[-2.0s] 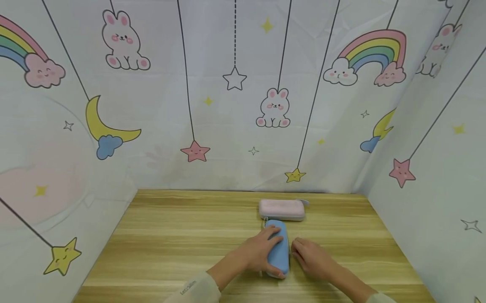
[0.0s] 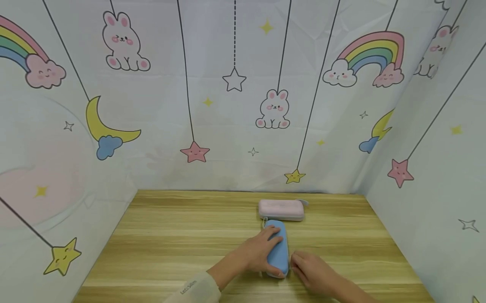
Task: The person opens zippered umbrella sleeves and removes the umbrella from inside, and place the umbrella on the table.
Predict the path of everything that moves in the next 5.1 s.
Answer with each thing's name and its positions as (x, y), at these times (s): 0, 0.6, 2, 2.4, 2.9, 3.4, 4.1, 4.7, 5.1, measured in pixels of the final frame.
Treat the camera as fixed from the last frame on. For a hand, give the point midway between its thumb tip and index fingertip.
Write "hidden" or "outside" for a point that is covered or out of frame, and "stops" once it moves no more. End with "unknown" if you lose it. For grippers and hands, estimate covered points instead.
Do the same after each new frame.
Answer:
right hand: (288, 266) (286, 270) (285, 274) (288, 271) (289, 267) (292, 257) (294, 239) stops

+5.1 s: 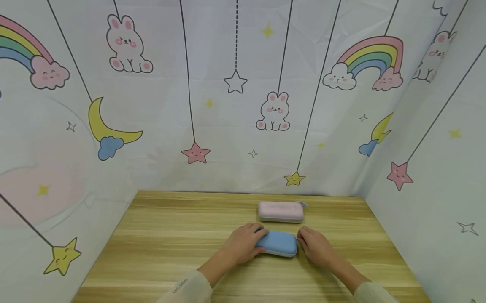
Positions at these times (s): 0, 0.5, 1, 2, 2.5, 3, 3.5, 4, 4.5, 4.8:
right hand: (293, 238) (295, 239) (295, 242) (295, 250) (293, 253) (291, 255) (291, 253) (293, 246) stops

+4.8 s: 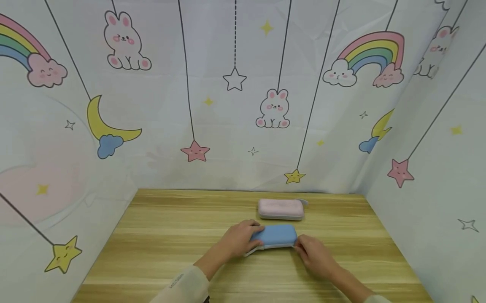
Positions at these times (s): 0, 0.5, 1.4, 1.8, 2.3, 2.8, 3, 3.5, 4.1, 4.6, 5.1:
right hand: (291, 246) (286, 247) (280, 249) (276, 249) (270, 250) (266, 251) (265, 251) (264, 251) (273, 240) (284, 227) (287, 227)

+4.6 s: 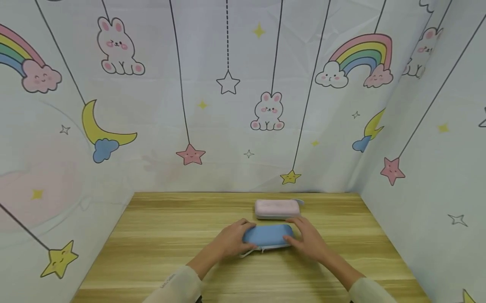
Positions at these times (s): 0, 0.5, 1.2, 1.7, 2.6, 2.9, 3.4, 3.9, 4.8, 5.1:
blue zippered umbrella case: (267, 237) (267, 236) (262, 238) (256, 239) (248, 240) (244, 240) stops
left hand: (253, 233) (251, 233) (245, 228) (236, 223) (231, 223) (236, 221) (240, 221) (240, 223) stops
right hand: (280, 227) (283, 226) (276, 230) (268, 236) (253, 242) (247, 242) (241, 242) (246, 237) stops

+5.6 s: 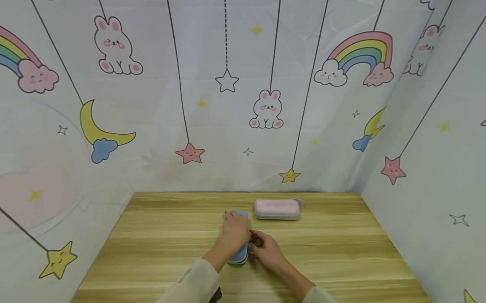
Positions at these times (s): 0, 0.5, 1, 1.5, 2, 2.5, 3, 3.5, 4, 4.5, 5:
blue zippered umbrella case: (239, 238) (239, 238) (238, 238) (238, 237) (236, 236) (234, 236) (233, 235) (232, 234) (232, 234) stops
left hand: (241, 227) (242, 229) (241, 228) (241, 226) (237, 225) (234, 225) (230, 223) (228, 221) (224, 219) (220, 218) (213, 217)

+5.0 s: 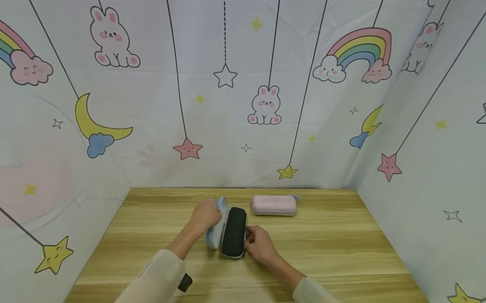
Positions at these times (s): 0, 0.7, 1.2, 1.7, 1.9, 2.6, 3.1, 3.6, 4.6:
left hand: (211, 213) (205, 213) (201, 218) (199, 223) (198, 225) (197, 223) (199, 220) stops
right hand: (242, 233) (242, 232) (243, 233) (243, 232) (242, 232) (242, 231) (241, 230) (237, 222) (233, 222)

